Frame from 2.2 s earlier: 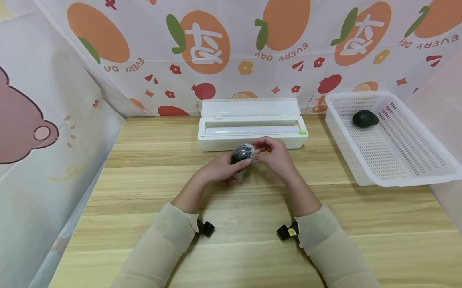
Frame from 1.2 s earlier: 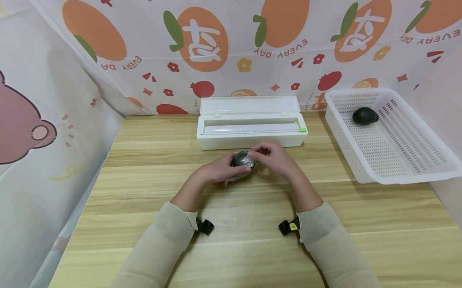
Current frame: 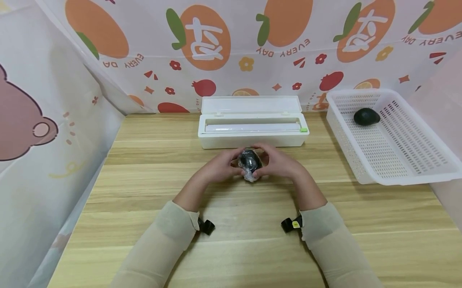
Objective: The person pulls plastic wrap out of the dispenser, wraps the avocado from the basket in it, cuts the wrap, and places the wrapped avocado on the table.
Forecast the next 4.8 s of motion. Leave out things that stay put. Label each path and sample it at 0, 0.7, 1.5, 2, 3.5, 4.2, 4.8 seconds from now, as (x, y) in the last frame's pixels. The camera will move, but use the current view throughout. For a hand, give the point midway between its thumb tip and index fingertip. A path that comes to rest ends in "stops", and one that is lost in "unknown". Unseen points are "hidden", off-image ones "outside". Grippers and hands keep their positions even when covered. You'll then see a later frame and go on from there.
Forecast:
right hand: (239, 162) (235, 159) (235, 160) (236, 160) (245, 151) (239, 151) (237, 154)

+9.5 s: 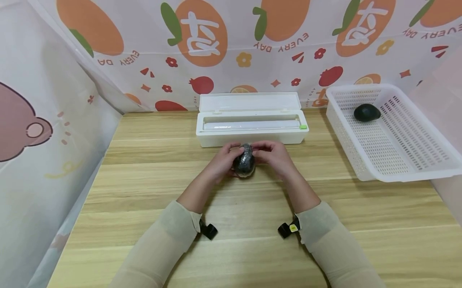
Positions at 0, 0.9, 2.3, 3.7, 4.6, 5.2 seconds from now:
avocado in plastic wrap: (245, 162) (245, 160) (240, 157) (170, 127) (172, 118) (171, 116)
left hand: (231, 146) (233, 148) (231, 146) (158, 116) stops
right hand: (240, 150) (240, 148) (235, 148) (242, 147) (279, 126) (279, 129)

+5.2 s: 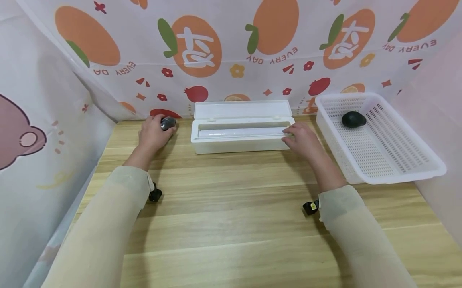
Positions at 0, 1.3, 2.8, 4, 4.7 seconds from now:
avocado in plastic wrap: (167, 124) (167, 124) (174, 140) (160, 124) (159, 125)
left hand: (156, 121) (154, 121) (163, 139) (146, 122) (146, 124)

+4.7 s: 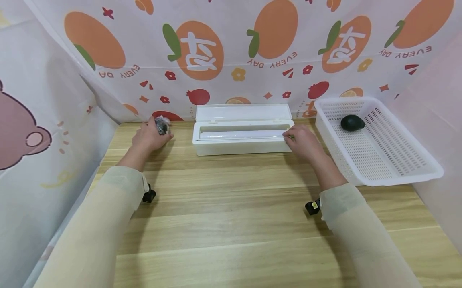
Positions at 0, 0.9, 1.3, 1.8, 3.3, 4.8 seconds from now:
avocado in plastic wrap: (162, 126) (152, 133) stops
left hand: (149, 125) (189, 132) (199, 138) (193, 134) (190, 130) (189, 124)
right hand: (273, 137) (274, 135) (272, 133) (275, 134) (270, 130) (274, 123)

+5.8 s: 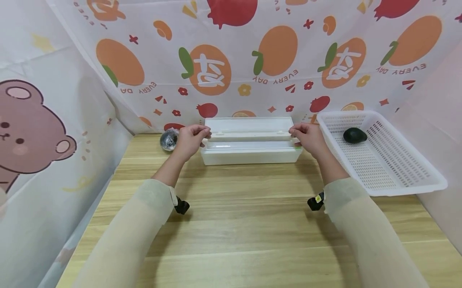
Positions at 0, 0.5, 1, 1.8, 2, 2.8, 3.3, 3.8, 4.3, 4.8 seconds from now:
clear plastic wrap sheet: (250, 137) (250, 134) (250, 130) (249, 127) (249, 126) (250, 121) (249, 118) (249, 113) (250, 108) (249, 103)
left hand: (197, 129) (195, 124) (194, 119) (193, 111) (192, 108) (190, 100) (188, 93) (187, 84) (185, 75) (181, 67)
right hand: (279, 129) (280, 126) (281, 119) (282, 111) (282, 108) (284, 99) (286, 92) (287, 85) (288, 75) (290, 65)

